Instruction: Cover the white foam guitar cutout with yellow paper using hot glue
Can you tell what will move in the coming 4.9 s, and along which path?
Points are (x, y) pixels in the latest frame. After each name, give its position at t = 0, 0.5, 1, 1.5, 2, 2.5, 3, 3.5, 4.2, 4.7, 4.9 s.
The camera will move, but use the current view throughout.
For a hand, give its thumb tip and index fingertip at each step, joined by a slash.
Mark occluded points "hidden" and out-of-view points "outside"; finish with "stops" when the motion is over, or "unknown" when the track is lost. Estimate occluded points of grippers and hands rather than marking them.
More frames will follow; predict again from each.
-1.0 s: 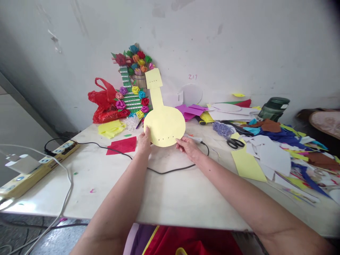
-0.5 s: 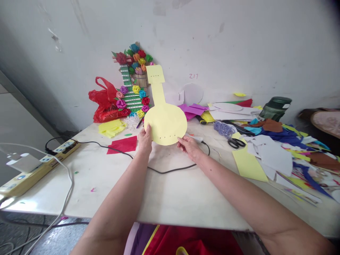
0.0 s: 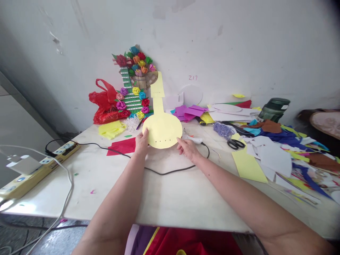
white hot glue gun: (195, 140) (187, 137) (189, 138) (191, 137) (194, 136) stops
left hand: (147, 129)/(151, 131) (147, 130)/(150, 133) (146, 130)/(149, 133) (147, 131)/(149, 134) (146, 130)/(148, 132) (153, 130)/(154, 130) (158, 132)/(158, 134) (152, 133)/(152, 136) (148, 131)/(149, 134) (149, 131)/(150, 133) (147, 131)/(147, 132)
right hand: (178, 138)/(179, 148) (185, 142)/(187, 137) (191, 141)/(190, 136) (194, 140)/(193, 135) (180, 139)/(183, 144) (176, 139)/(177, 143) (178, 136)/(181, 141) (173, 140)/(174, 147) (187, 136)/(186, 137) (188, 135)/(188, 127) (191, 132)/(191, 133)

